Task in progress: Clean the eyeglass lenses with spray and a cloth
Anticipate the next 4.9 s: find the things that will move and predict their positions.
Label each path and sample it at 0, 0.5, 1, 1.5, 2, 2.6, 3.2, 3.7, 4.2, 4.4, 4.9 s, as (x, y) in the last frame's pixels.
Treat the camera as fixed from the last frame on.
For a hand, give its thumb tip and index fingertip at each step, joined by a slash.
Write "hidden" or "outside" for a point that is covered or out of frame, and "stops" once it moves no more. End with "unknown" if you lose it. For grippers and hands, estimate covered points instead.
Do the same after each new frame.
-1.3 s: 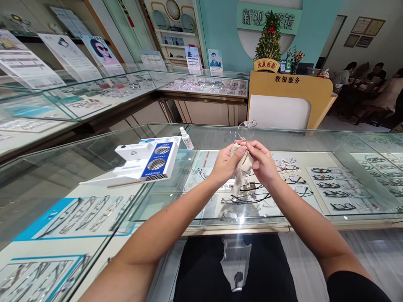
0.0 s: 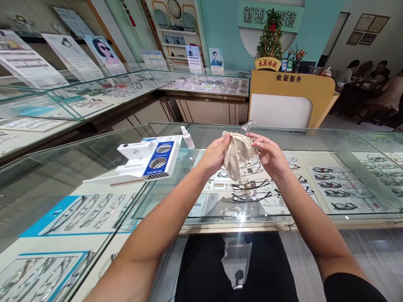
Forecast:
beige cleaning cloth: (238, 154) (235, 154) (236, 151) (232, 157) (233, 151) (229, 155) (211, 141) (216, 154) (214, 146) stops
thin gold wire-frame eyeglasses: (248, 132) (242, 140) (240, 143) (237, 144) (238, 143) (235, 143) (250, 135) (246, 135) (244, 146) stops
left hand: (232, 131)/(239, 143) (235, 134)/(244, 141) (238, 138)/(238, 143) (240, 139)/(235, 147) (238, 140)/(239, 138) (233, 133)/(233, 146) (200, 118)/(200, 128) (215, 132)/(213, 136) (248, 156)/(233, 140) stops
right hand: (253, 142)/(253, 146) (245, 151)/(245, 154) (245, 149)/(246, 152) (237, 155)/(240, 159) (242, 150)/(243, 153) (235, 156)/(239, 160) (253, 139)/(253, 143) (254, 140)/(255, 145) (254, 147)/(257, 152) (252, 150)/(255, 156) (250, 153)/(254, 157)

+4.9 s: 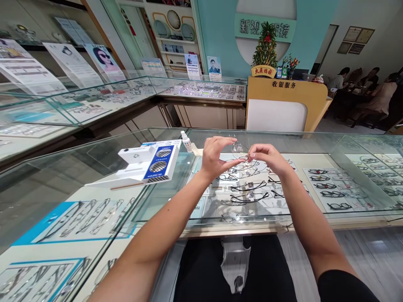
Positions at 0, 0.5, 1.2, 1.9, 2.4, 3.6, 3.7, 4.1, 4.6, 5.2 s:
thin gold wire-frame eyeglasses: (241, 151) (241, 151) (250, 89) (248, 95) (248, 93) (252, 88) stops
left hand: (246, 162)/(233, 145) (246, 160)/(229, 143) (245, 100)/(212, 83) (247, 106)/(219, 89) (246, 105)/(220, 86) (244, 102)/(218, 87) (243, 102)/(218, 87) (242, 101)/(217, 86) (240, 102)/(216, 87) (239, 102)/(214, 89)
right hand: (248, 155)/(251, 160) (251, 147)/(252, 155) (264, 111)/(276, 81) (270, 104)/(276, 91) (269, 105)/(275, 91) (270, 104)/(275, 85) stops

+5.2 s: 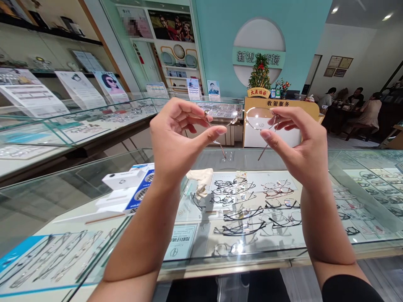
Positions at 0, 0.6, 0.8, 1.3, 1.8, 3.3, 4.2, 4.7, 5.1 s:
left hand: (230, 130)/(205, 117) (233, 136)/(204, 113) (232, 135)/(204, 113) (232, 129)/(206, 115) (232, 133)/(208, 101) (234, 131)/(204, 100) (235, 132)/(207, 101) (238, 130)/(210, 108) (236, 128)/(211, 111)
right hand: (261, 130)/(266, 115) (260, 134)/(260, 116) (260, 134)/(260, 116) (261, 128)/(265, 113) (252, 132)/(256, 108) (280, 114)/(266, 111) (279, 114)/(273, 112) (280, 112)/(275, 112) (277, 110)/(274, 114)

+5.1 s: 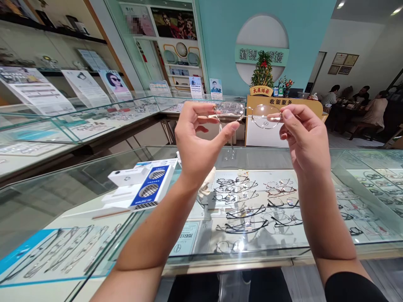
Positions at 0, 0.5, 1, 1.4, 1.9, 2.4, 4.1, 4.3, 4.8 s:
thin gold wire-frame eyeglasses: (246, 114) (244, 115) (244, 116) (240, 115) (252, 131) (255, 126) hidden hidden hidden
left hand: (239, 126)/(215, 109) (239, 125)/(212, 99) (238, 130)/(205, 90) (232, 120)/(208, 91) (236, 121)/(239, 127) (244, 125)/(248, 130) unknown
right hand: (282, 108)/(278, 112) (276, 113)/(274, 114) (276, 113)/(275, 110) (272, 117)/(269, 113) (247, 141)/(242, 117) (248, 139)/(243, 126) (274, 164)/(272, 163) (268, 158)/(265, 154) (265, 155)/(267, 155)

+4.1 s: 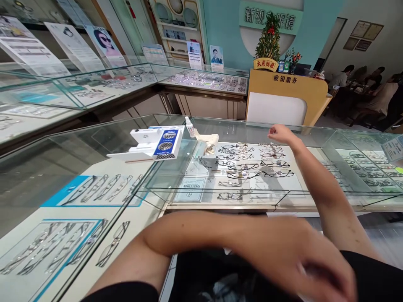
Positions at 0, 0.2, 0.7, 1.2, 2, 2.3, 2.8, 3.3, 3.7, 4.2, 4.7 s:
black-frame eyeglasses: (243, 174) (243, 174) (240, 177) (229, 132) (236, 134) (238, 130) (248, 134) (252, 134) (258, 131) stops
right hand: (269, 137)/(268, 137) (264, 130)/(262, 126) (262, 125)/(263, 126) (244, 136)/(243, 138) (245, 136)/(247, 137) (260, 127)/(260, 126) (233, 147)/(235, 141) (240, 142)/(237, 140) (246, 138)/(245, 137) stops

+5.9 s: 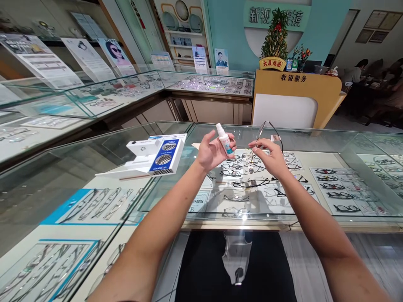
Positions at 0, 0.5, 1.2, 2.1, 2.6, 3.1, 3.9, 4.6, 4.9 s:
beige cleaning cloth: (196, 146) (196, 146) (196, 146) (196, 146) (196, 146) (215, 151) (228, 147) (242, 154) (252, 150)
black-frame eyeglasses: (268, 140) (250, 151) (258, 139) (260, 137) (260, 137) (259, 137) (260, 136) (270, 132) (270, 132)
small white spray bottle: (225, 141) (230, 144) (231, 146) (186, 133) (186, 135) (187, 141) stops
left hand: (219, 127)/(231, 138) (236, 139)/(234, 146) (239, 145)/(234, 150) (193, 140)/(190, 133) (194, 141)/(181, 128) (221, 156)/(218, 151) (224, 131)/(228, 136) (238, 145)/(237, 143) (249, 154)/(248, 155)
right hand: (252, 148)/(249, 149) (244, 158)/(240, 164) (248, 148)/(243, 150) (253, 144)/(247, 145) (252, 144)/(246, 146) (252, 144)/(246, 147) (253, 143)/(246, 146) (265, 137)/(257, 138) (267, 136)/(259, 137)

